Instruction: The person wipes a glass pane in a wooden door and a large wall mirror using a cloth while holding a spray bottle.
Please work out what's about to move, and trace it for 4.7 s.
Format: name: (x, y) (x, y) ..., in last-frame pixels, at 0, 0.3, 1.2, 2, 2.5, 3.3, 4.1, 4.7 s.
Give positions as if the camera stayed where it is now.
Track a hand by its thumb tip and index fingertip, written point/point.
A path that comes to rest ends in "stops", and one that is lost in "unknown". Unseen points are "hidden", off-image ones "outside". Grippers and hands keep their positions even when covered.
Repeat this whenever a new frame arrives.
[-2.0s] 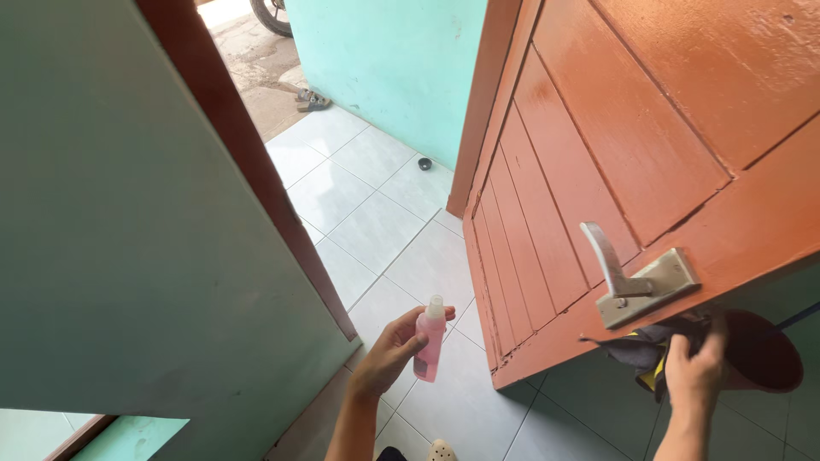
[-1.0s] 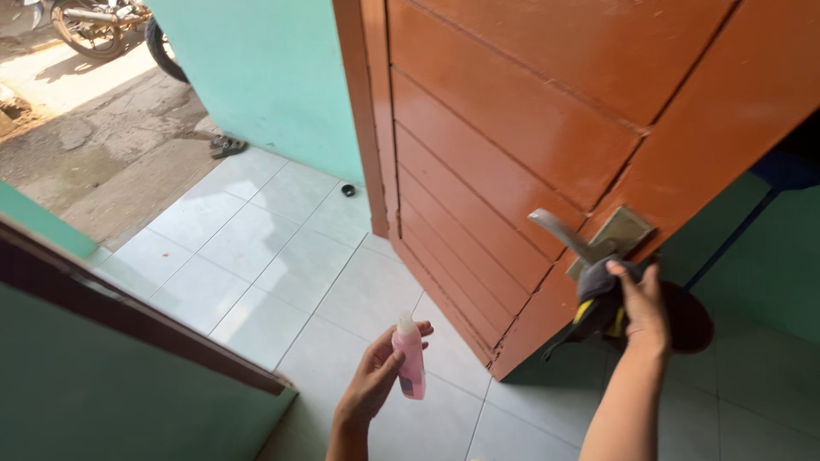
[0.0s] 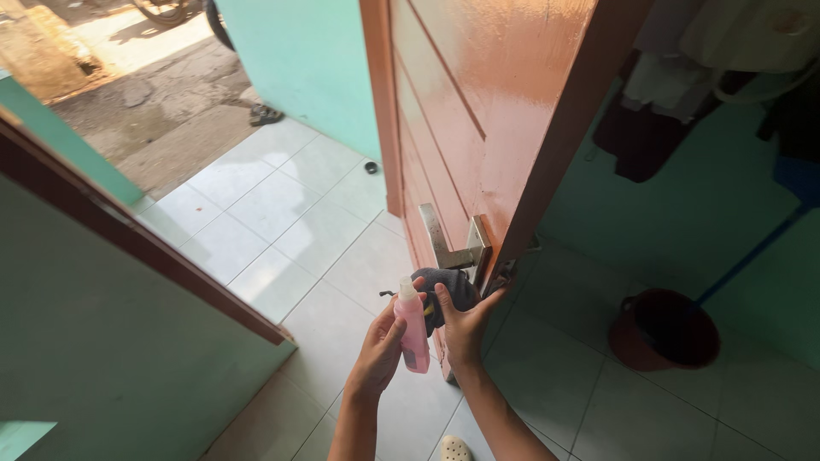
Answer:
pink spray bottle: (411, 328) (363, 328) (264, 255) (237, 201) (224, 180) (59, 289) outside outside
dark grey and yellow cloth: (443, 292) (389, 285) (294, 206) (279, 190) (251, 153) (58, 246) outside outside
red-brown wooden door: (474, 147) (436, 153) (382, 88) (352, 55) (325, 45) (287, 167) (287, 167) hidden
left hand: (404, 316)/(418, 287) (352, 318)/(369, 289) (246, 243)/(259, 224) (223, 187)/(235, 179) (207, 166)/(221, 162) (32, 286)/(36, 275) outside outside
right hand: (439, 285)/(507, 270) (390, 287)/(455, 266) (292, 208)/(333, 181) (286, 188)/(302, 155) (256, 146)/(262, 114) (69, 239)/(51, 223) outside outside

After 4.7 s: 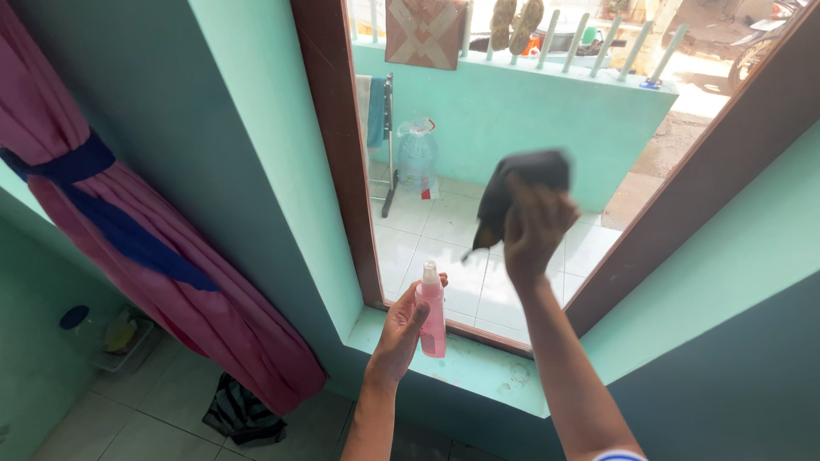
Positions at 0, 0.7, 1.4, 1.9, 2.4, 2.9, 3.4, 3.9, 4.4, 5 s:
pink spray bottle: (430, 312) (411, 282) (385, 272) (381, 271) (374, 267) (367, 257) (362, 256) (364, 254) (378, 260) (385, 264)
dark grey and yellow cloth: (521, 192) (487, 153) (420, 180) (423, 139) (429, 107) (409, 127) (432, 193) (428, 234) (561, 192) (558, 145)
left hand: (425, 304)/(441, 278) (404, 272)/(424, 251) (375, 262)/(400, 241) (371, 262)/(395, 241) (363, 255)/(389, 238) (354, 247)/(380, 230) (348, 245)/(373, 231) (349, 246)/(373, 230) (364, 250)/(388, 236) (374, 253)/(398, 239)
right hand: (515, 209)/(514, 182) (449, 166)/(468, 141) (394, 194)/(379, 178) (402, 157)/(392, 134) (404, 131)/(397, 97) (393, 149)/(379, 114) (409, 203)/(396, 182) (406, 245)/(393, 232) (551, 208)/(576, 186) (539, 155)/(565, 134)

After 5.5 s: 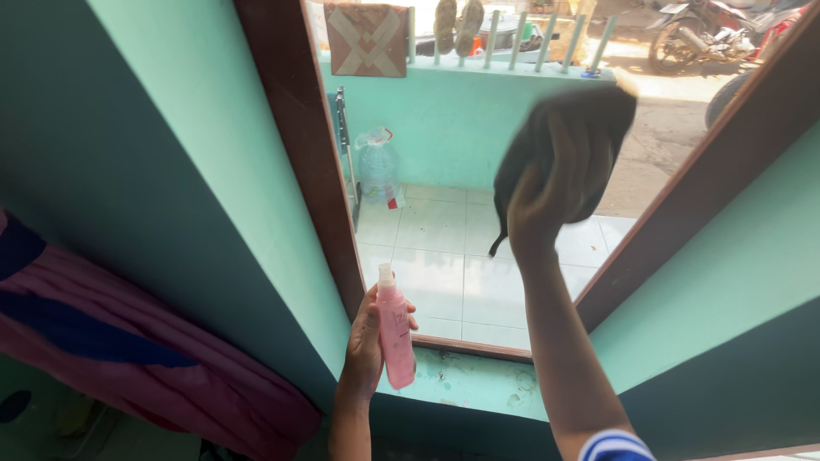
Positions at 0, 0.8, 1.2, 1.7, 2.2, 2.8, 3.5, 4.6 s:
pink spray bottle: (393, 330) (404, 322) (399, 308) (408, 291) (413, 242) (405, 272) (417, 349) (396, 362)
dark grey and yellow cloth: (564, 154) (483, 181) (500, 249) (515, 254) (521, 256) (528, 260) (450, 239) (482, 272)
left hand: (371, 304)/(396, 280) (416, 309)/(391, 273) (395, 298)/(357, 239) (420, 292)/(370, 226) (430, 243)/(408, 197) (421, 266)/(404, 237) (439, 342)/(409, 299) (414, 351)/(381, 310)
right hand: (539, 161)/(554, 130) (465, 199)/(453, 176) (475, 263)/(464, 249) (490, 266)/(480, 253) (496, 268)/(487, 255) (509, 272)/(498, 257) (424, 256)/(406, 241) (472, 286)/(458, 270)

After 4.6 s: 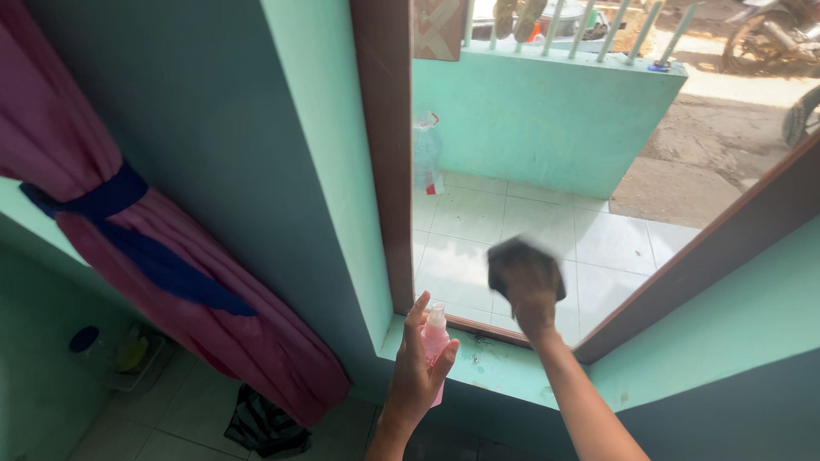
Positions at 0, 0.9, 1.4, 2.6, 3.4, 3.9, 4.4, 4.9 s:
pink spray bottle: (436, 348) (458, 345) (446, 348) (447, 341) (454, 334) (457, 341) (455, 367) (443, 387)
dark grey and yellow cloth: (525, 269) (630, 119) (466, 267) (536, 223) (527, 218) (688, 208) (566, 332) (542, 289)
left hand: (455, 340)/(424, 295) (480, 341)/(449, 294) (469, 343)/(436, 295) (467, 336)/(439, 293) (477, 332)/(451, 284) (480, 340)/(454, 290) (479, 364)/(451, 311) (467, 381)/(437, 330)
right hand: (512, 282)/(500, 264) (553, 131)/(571, 98) (450, 282)/(433, 268) (510, 236)/(503, 219) (496, 235)/(492, 214) (645, 201)/(678, 182) (570, 322)/(586, 307) (537, 302)/(540, 285)

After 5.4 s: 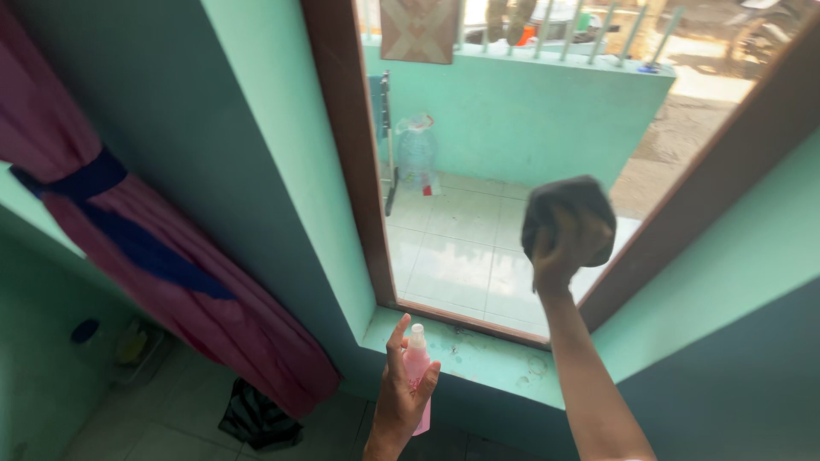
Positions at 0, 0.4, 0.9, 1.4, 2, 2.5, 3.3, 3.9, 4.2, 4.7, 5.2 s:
pink spray bottle: (418, 369) (393, 378) (354, 384) (364, 393) (401, 383) (418, 378) (437, 368) (423, 375) (396, 374) (386, 364) (370, 382)
dark grey and yellow cloth: (568, 222) (471, 304) (417, 227) (423, 305) (470, 277) (532, 292) (536, 329) (522, 337) (431, 306) (516, 324) (411, 298)
left hand: (436, 360)/(404, 319) (410, 366)/(371, 329) (370, 369)/(326, 340) (379, 376)/(337, 345) (419, 367)/(377, 332) (438, 367)/(396, 329) (457, 359)/(420, 318) (443, 364)/(405, 324) (415, 364)/(378, 324) (406, 353)/(371, 317) (388, 368)/(348, 336)
right hand: (544, 224)/(553, 208) (467, 318)/(442, 304) (403, 249)/(390, 226) (422, 317)/(403, 312) (464, 293)/(442, 280) (528, 306)/(518, 293) (535, 322)/(563, 322) (535, 325)/(529, 318) (440, 294)/(436, 287) (526, 309)/(517, 299) (420, 289)/(412, 283)

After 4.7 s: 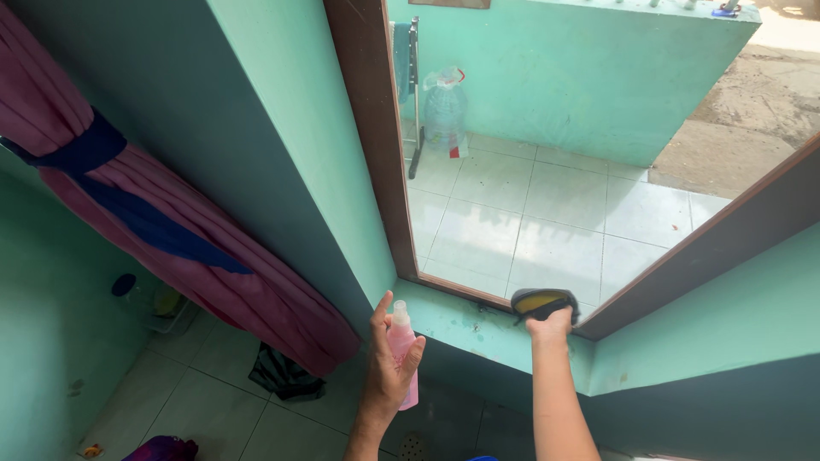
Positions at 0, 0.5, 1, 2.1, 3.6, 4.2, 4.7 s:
pink spray bottle: (401, 347) (384, 363) (379, 354) (400, 355) (461, 324) (442, 321) (420, 314)
dark grey and yellow cloth: (545, 305) (435, 269) (475, 289) (481, 268) (559, 214) (547, 103) (586, 112)
left hand: (422, 339)/(387, 297) (402, 351)/(363, 314) (399, 344)/(363, 304) (421, 345)/(386, 301) (486, 320)/(457, 267) (465, 316)/(436, 266) (441, 308)/(414, 262)
right hand: (558, 290)/(549, 279) (445, 262)/(437, 254) (487, 280)/(477, 267) (476, 285)/(485, 264) (540, 233)/(555, 208) (520, 124)/(520, 95) (553, 131)/(573, 97)

